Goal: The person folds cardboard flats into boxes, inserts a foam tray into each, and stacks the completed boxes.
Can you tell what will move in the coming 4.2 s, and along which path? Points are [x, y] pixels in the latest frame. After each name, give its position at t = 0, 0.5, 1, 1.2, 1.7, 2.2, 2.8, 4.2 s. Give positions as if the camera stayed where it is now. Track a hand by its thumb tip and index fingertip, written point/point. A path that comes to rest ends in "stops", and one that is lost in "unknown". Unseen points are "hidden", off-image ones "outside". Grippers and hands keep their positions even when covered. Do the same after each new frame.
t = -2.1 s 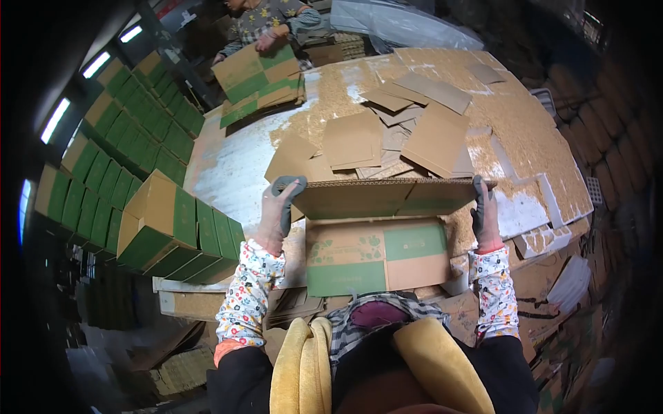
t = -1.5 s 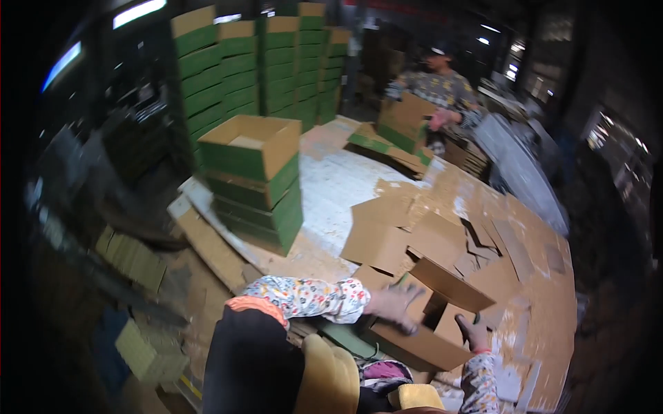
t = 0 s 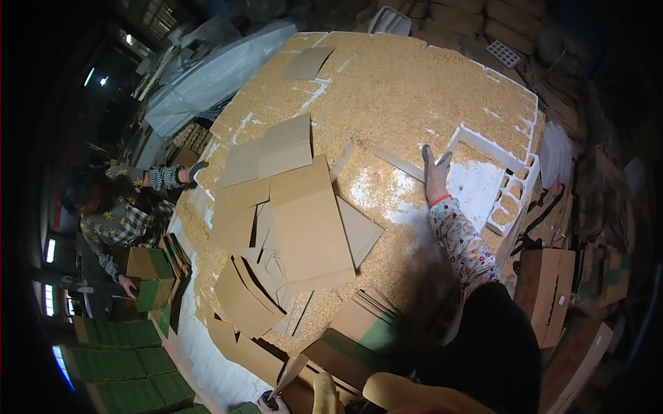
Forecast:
green and brown cardboard box: [329, 371] [324, 375] [321, 374] [324, 367] [324, 369] [304, 404] [304, 404] outside
white foam tray filled with husks: [402, 135] [361, 273] outside [310, 393] [318, 386] outside outside hidden
brown cardboard sheet: [311, 223] [311, 223] [311, 223] [311, 223] [295, 223] [260, 380] [284, 401] outside
left hand: [280, 395]/[272, 392] [266, 386]/[276, 384] [266, 377]/[266, 371] [275, 377]/[269, 373] [276, 378]/[263, 375] [230, 375]/[225, 369] [278, 401]/[250, 390] outside
right hand: [429, 149]/[449, 153] [428, 280]/[425, 251] [335, 379]/[329, 351] [324, 316]/[331, 278] [329, 242]/[323, 214] [295, 358]/[265, 355] [344, 375]/[334, 373] outside

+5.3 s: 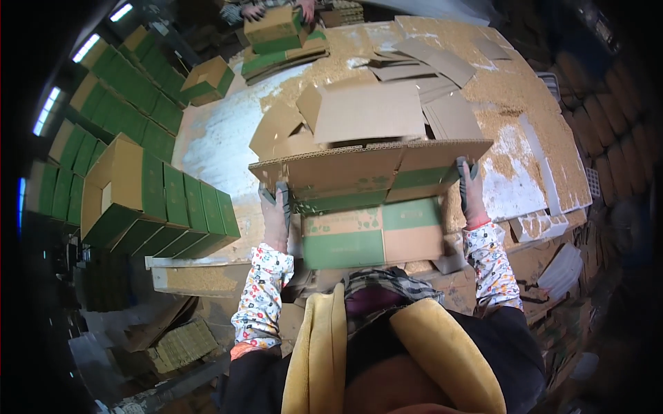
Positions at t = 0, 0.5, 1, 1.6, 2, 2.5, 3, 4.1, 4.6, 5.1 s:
green and brown cardboard box: [370, 176] [379, 171] [389, 193] [388, 196] [338, 221] [336, 226] [352, 208] [370, 206] [381, 194] [380, 189]
white foam tray filled with husks: [565, 176] [565, 176] [565, 176] [565, 176] [565, 176] [560, 190] [506, 166] [374, 201] [378, 164] hidden
brown cardboard sheet: [453, 117] [453, 117] [453, 117] [453, 117] [453, 117] [453, 117] [453, 117] [464, 113] [380, 199] [379, 192]
left hand: [283, 191]/[273, 182] [324, 167]/[318, 168] [353, 205]/[322, 175] [329, 240]/[330, 212] [312, 187]/[310, 173] [305, 193]/[298, 181] [314, 173]/[308, 169] [324, 180]/[317, 174] [360, 199]/[355, 172] [335, 186]/[323, 180]
right hand: [461, 164]/[462, 155] [451, 143]/[461, 130] [419, 165]/[418, 151] [454, 156]/[432, 159] [487, 161]/[478, 164] [562, 217]/[560, 222] [504, 212]/[516, 203] [472, 150]/[477, 140] [414, 228]/[406, 217] [431, 178]/[429, 167]

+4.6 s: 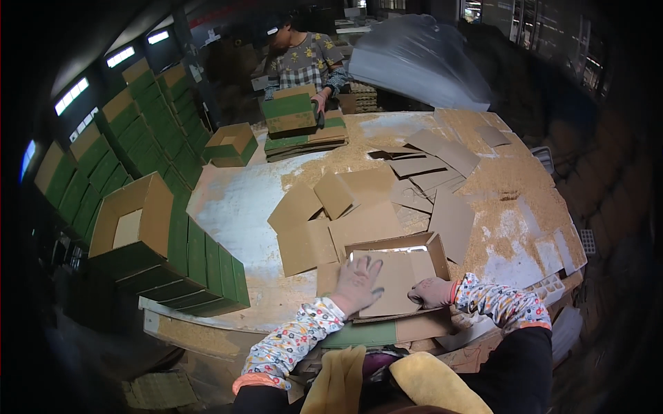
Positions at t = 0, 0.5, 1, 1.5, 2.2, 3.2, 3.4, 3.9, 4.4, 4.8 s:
green and brown cardboard box: [396, 277] [394, 273] [328, 228] [114, 221] [123, 204] stops
green and brown cardboard box: [388, 329] [388, 329] [388, 329] [388, 329] [384, 282] [394, 273] [396, 275] [408, 275] [369, 288] [348, 298]
brown cardboard sheet: [394, 282] [391, 276] [322, 206] hidden hidden hidden hidden hidden hidden hidden
left hand: [376, 281]/[373, 257] [352, 269]/[339, 262] [224, 262]/[211, 253] [105, 270]/[108, 268] [323, 285]/[317, 282] [386, 293]/[361, 257] [373, 279]/[339, 251] [349, 326]/[346, 297] [328, 263]/[327, 252] [312, 274]/[308, 262]
right hand: [423, 308]/[415, 298] [438, 262]/[436, 252] [385, 228]/[369, 230] [148, 194]/[162, 215] [456, 270]/[454, 268] [435, 245]/[443, 228] [428, 234]/[428, 216] [468, 241]/[443, 249] [502, 224]/[502, 225] [545, 229]/[546, 236]

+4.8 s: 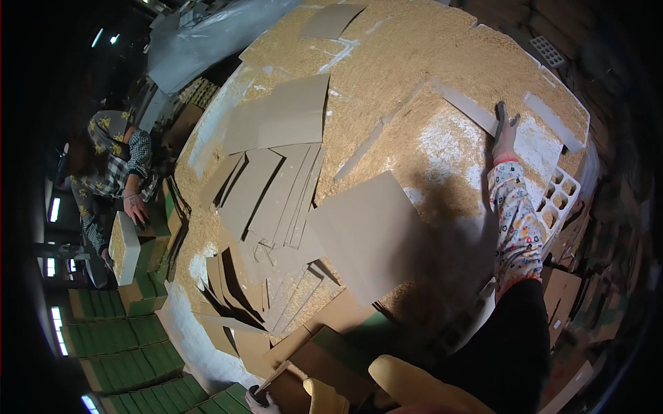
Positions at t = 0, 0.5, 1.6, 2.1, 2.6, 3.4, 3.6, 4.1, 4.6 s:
green and brown cardboard box: [316, 373] [317, 367] [292, 378] [294, 383] [277, 402] [324, 375] [316, 380] outside outside
white foam tray filled with husks: [479, 83] [380, 218] outside outside outside [313, 398] [314, 401] hidden hidden
brown cardboard sheet: [368, 236] [368, 236] [368, 236] [368, 236] [368, 236] [336, 240] [333, 305] [306, 362] [321, 371]
left hand: [269, 391]/[257, 385] [261, 381]/[255, 374] [252, 364]/[258, 353] [262, 373]/[265, 362] [244, 387]/[264, 372] [269, 378]/[262, 369] [267, 383]/[258, 373] [336, 395]/[318, 374] [350, 389]/[322, 360]
right hand: [508, 106]/[514, 109] [432, 269]/[438, 230] outside/[328, 406] outside/[343, 403] outside/[328, 389] [387, 254]/[370, 240] [317, 307]/[315, 292] [310, 342]/[304, 324] [330, 358]/[310, 342]

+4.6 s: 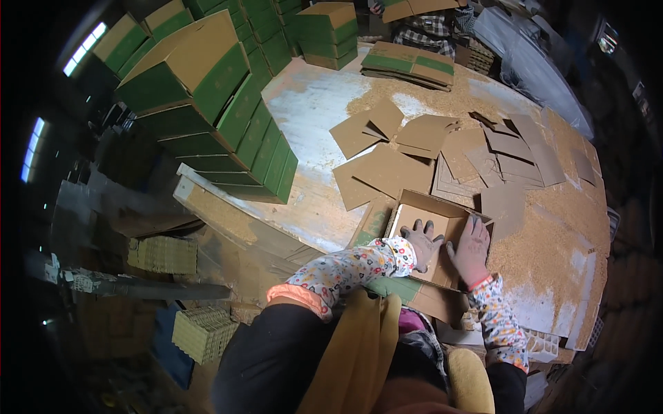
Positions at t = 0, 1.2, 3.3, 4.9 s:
green and brown cardboard box: [437, 241] [319, 30] hidden hidden
green and brown cardboard box: [412, 290] [412, 290] [412, 290] [549, 279]
left hand: [426, 270]/[443, 235] [138, 87]/[104, 112] [304, 124]/[294, 116] [488, 255]/[475, 238]
right hand: [460, 240]/[475, 220] [418, 110]/[417, 82] [378, 200]/[394, 183] [560, 288]/[560, 282]

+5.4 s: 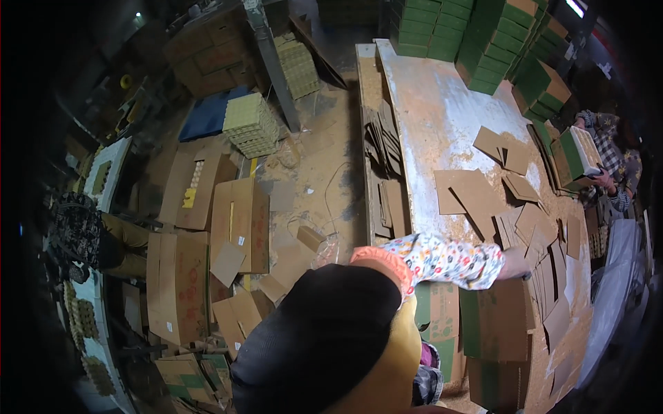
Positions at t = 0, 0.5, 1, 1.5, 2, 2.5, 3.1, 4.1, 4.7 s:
green and brown cardboard box: [497, 336] [481, 337] [470, 335] [476, 343] [457, 322] [485, 351] [459, 355] [474, 344] [472, 343]
white foam tray filled with husks: hidden hidden hidden outside outside [489, 407] [464, 358] [494, 341] hidden
brown cardboard sheet: [479, 202] [479, 202] [479, 202] [479, 202] [479, 202] [479, 202] [481, 202] [477, 345] [473, 335]
left hand: [528, 282]/[521, 276] [468, 338]/[485, 306] [489, 323]/[478, 317] [489, 297]/[506, 293] [485, 282]/[501, 284] [520, 314]/[514, 313] [469, 225]/[479, 217] [450, 343]/[470, 337] [475, 320]/[472, 308]

